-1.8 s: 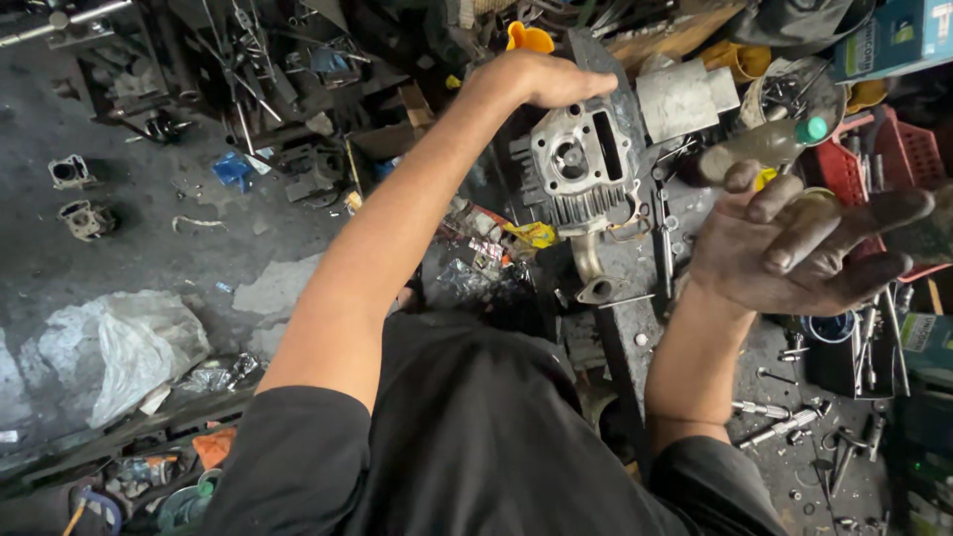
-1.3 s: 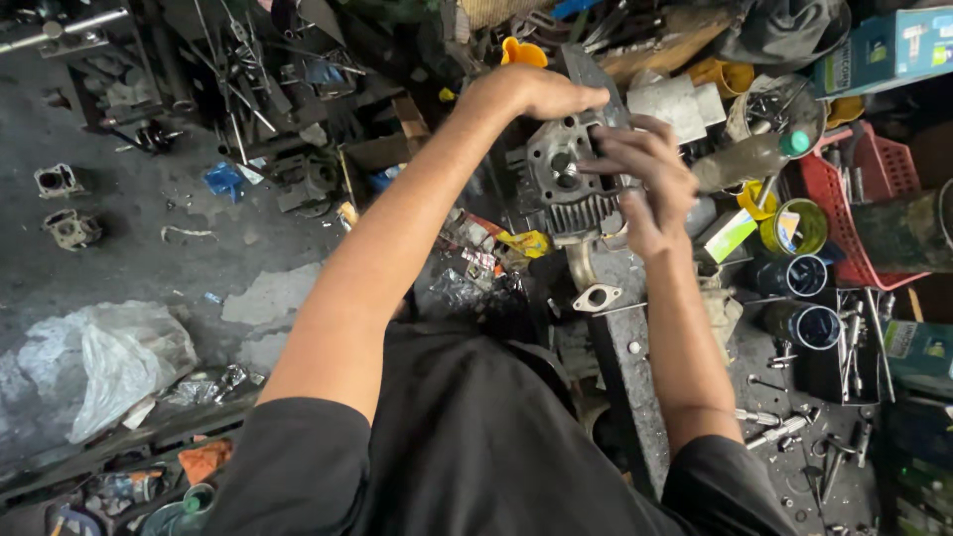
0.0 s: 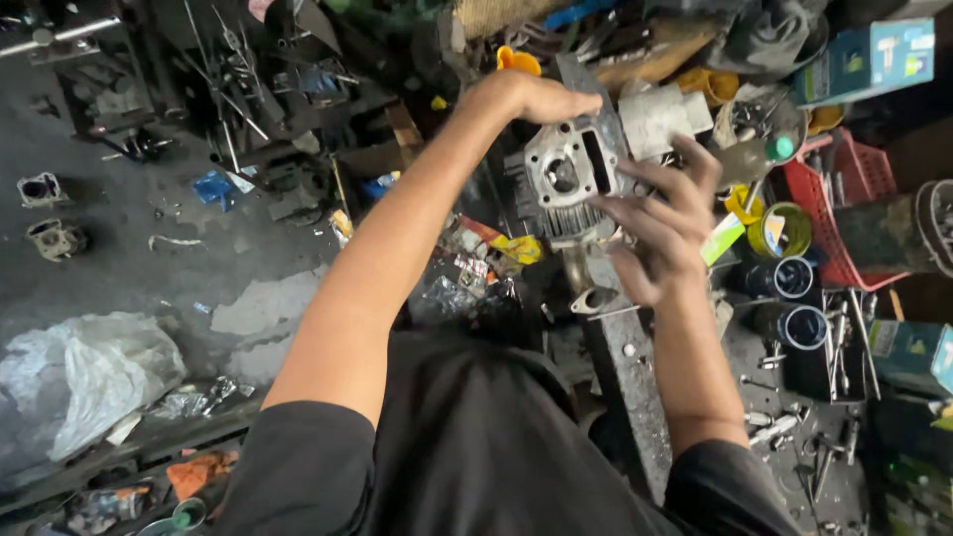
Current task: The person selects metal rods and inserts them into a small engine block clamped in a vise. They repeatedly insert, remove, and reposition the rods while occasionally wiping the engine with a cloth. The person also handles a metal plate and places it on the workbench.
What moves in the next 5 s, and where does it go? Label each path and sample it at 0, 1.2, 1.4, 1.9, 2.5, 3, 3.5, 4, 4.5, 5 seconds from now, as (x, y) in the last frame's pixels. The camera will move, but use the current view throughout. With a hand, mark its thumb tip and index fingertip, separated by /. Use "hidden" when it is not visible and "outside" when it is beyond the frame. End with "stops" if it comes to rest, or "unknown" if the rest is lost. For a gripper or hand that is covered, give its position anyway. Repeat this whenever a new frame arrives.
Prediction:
dirty beige cloth rag: (722, 317) (722, 317) (722, 317) (722, 317) (722, 317) (722, 317) (722, 317) (946, 378) outside outside
steel T-handle rod tool: (650, 248) (650, 248) (650, 248) (650, 248) (650, 248) (650, 248) (650, 248) (650, 248) (650, 248) (646, 281)
left hand: (604, 107)/(585, 108) (645, 126)/(628, 128) (637, 124)/(616, 122) (620, 118)/(599, 118) (634, 98)/(577, 116) (642, 70)/(628, 73) (666, 94)/(655, 97) (746, 312)/(729, 296) (723, 337)/(750, 318) (770, 347)/(770, 323)
right hand: (617, 249)/(606, 206) (624, 249)/(649, 185) (624, 238)/(653, 173) (610, 194)/(612, 160) (741, 252)/(751, 215) (674, 336)/(679, 327) (810, 396)/(820, 400) (810, 367)/(854, 371) (854, 408)/(880, 399) (914, 464)/(938, 460)

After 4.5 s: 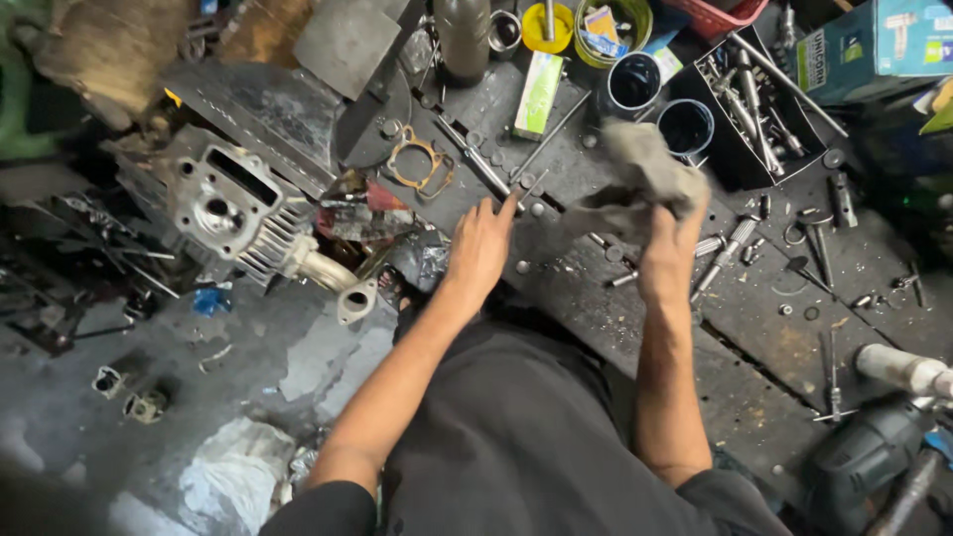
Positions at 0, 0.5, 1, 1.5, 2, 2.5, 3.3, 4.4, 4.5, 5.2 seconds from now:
dirty beige cloth rag: (649, 179) (669, 224) (424, 364) (460, 469) (447, 442) (474, 496) (468, 408) (551, 377) stops
steel T-handle rod tool: (479, 164) (465, 202) (423, 370) (438, 427) (448, 399) (441, 429) (450, 394) (421, 419) (422, 421) (436, 381)
small round metal cutter head: hidden hidden hidden hidden hidden hidden hidden (410, 529) (412, 535) (426, 496)
left hand: (504, 230)/(510, 194) (485, 238)/(460, 218) (394, 455)/(377, 439) (397, 531)/(391, 512) (406, 459)/(420, 461) outside (405, 440)/(417, 441) (328, 499)/(345, 493) (330, 499)/(349, 495) (325, 508)/(347, 510)
right hand: (656, 209)/(678, 178) (698, 252)/(715, 231) (423, 403)/(415, 391) outside/(421, 502) (440, 490)/(439, 471) (424, 521)/(427, 511) (460, 443)/(459, 427) outside/(414, 521) outside/(413, 521) (433, 507)/(425, 493)

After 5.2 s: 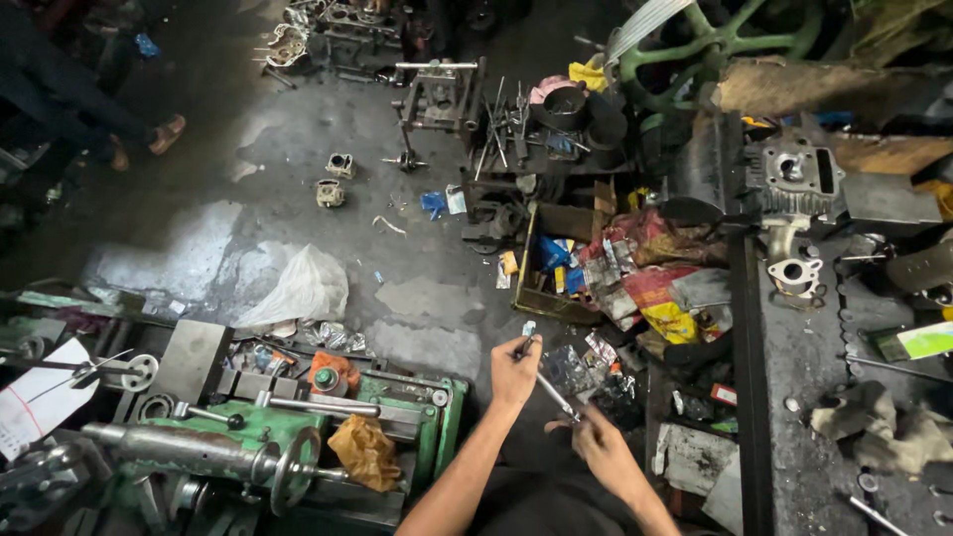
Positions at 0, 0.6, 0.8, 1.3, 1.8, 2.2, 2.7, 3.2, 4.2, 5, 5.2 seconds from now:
steel T-handle rod tool: (549, 389) (549, 382) (557, 382) (564, 369) (559, 332) (563, 382) hidden hidden hidden hidden hidden
small round metal cutter head: (576, 417) (578, 409) (585, 410) (601, 400) (696, 440) (791, 478) outside outside hidden hidden hidden
left hand: (539, 339)/(539, 358) (535, 335)/(538, 352) (542, 331)/(543, 349) (551, 321)/(552, 330) (555, 304)/(552, 322) (577, 370)/(560, 384) (694, 384)/(671, 382) (679, 378)/(658, 378) (662, 373)/(647, 376) (650, 367)/(640, 370) (644, 367)/(635, 370)
right hand: (572, 430)/(578, 415) (574, 418)/(577, 403) (576, 423)/(590, 396) (595, 401)/(590, 400) (652, 413)/(654, 417) (783, 479)/(775, 464) outside outside outside outside outside

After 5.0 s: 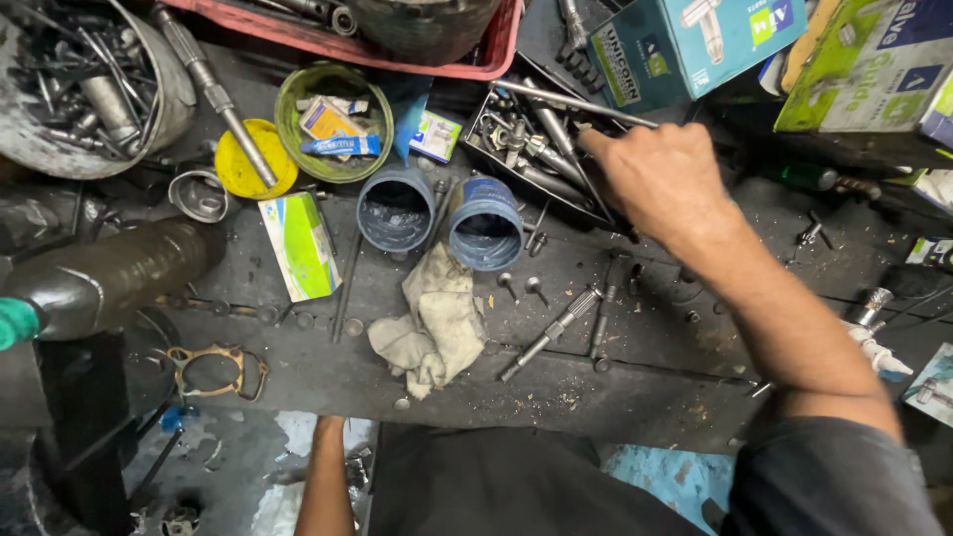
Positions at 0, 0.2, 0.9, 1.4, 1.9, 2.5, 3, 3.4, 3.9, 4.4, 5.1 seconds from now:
steel T-handle rod tool: hidden hidden hidden hidden hidden hidden hidden (366, 388) (371, 472) outside outside
small round metal cutter head: hidden hidden hidden hidden (620, 163) (671, 257) (650, 253) (516, 347) (392, 496) outside outside
left hand: (345, 346)/(351, 345) (346, 349)/(352, 347) (347, 351)/(354, 347) (349, 353)/(356, 346) (351, 360)/(360, 352) (352, 345)/(361, 333) (359, 358)/(370, 343) (366, 385)/(365, 384) (374, 489)/(370, 478) outside outside
right hand: (617, 161)/(592, 137) (617, 154)/(599, 142) (611, 173)/(599, 158) (603, 158)/(589, 148) (621, 160)/(624, 149) (689, 263)/(681, 235) (651, 252)/(652, 229) (513, 330)/(507, 329) (415, 491)/(392, 478) outside outside

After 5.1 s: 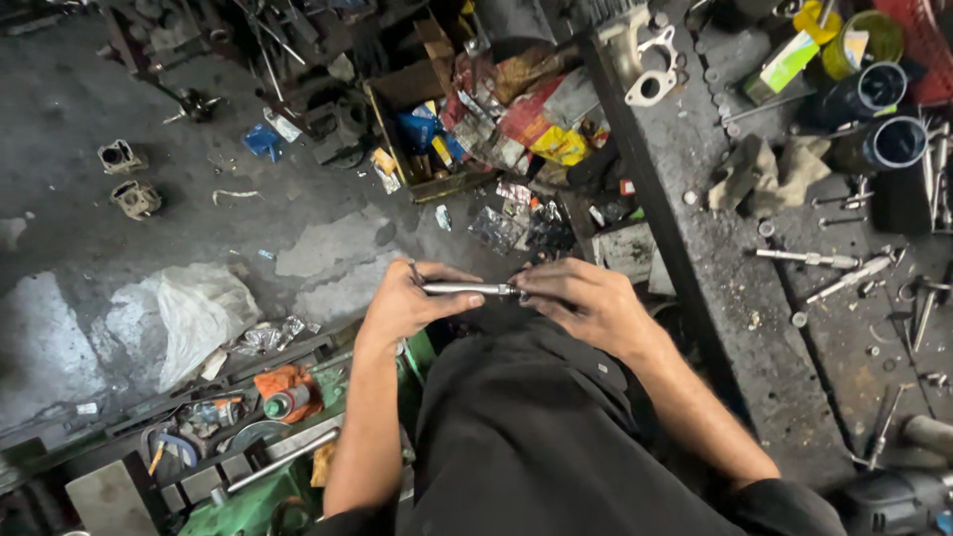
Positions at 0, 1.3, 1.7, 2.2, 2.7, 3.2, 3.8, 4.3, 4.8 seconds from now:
steel T-handle rod tool: (462, 289) (488, 124) (484, 96) (494, 99) (500, 66) (671, 3) outside outside outside
small round metal cutter head: (517, 290) (554, 135) (548, 107) (555, 113) (564, 74) outside outside outside outside
left hand: (477, 301)/(475, 282) (499, 160)/(498, 131) (494, 133)/(493, 97) (500, 140)/(501, 102) (513, 121)/(510, 79) (497, 77)/(508, 70) outside outside outside
right hand: (534, 303)/(524, 276) (602, 126)/(568, 196) (586, 115)/(566, 179) (589, 128)/(576, 181) (581, 147)/(552, 125) (646, 49)/outside (603, 10)/outside outside (571, 6)/(580, 27)

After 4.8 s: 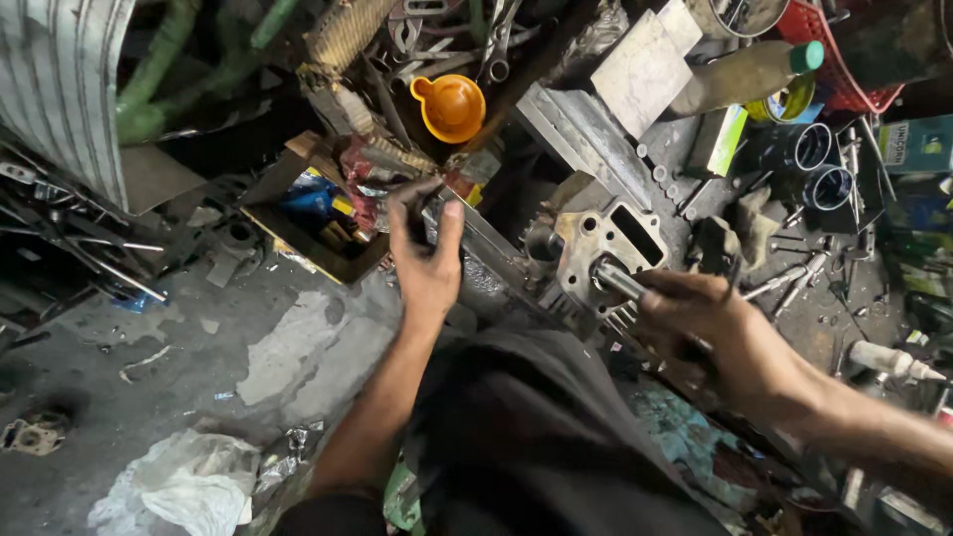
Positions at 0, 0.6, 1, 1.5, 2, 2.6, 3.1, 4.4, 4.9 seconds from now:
steel T-handle rod tool: (631, 287) (634, 305) (633, 291) (653, 320) (621, 294) (684, 366) (594, 327) (680, 349) (610, 305)
small round metal cutter head: (605, 271) (614, 299) (604, 276) (594, 293) (601, 290) (585, 307) (570, 322) hidden (588, 297)
left hand: (451, 199)/(431, 177) (446, 234)/(423, 212) (451, 240)/(427, 221) (453, 306)/(438, 291) (608, 470)/(579, 428) (808, 325)/(742, 281) (617, 479)/(594, 466) (838, 313)/(810, 225) (623, 454)/(588, 430)
right hand: (655, 312)/(645, 293) (683, 321)/(651, 287) (655, 317)/(653, 303) (807, 298)/(832, 224) (703, 371)/(659, 298) (715, 385)/(696, 352) (658, 404)/(627, 339) (744, 371)/(745, 321) (651, 371)/(629, 307)

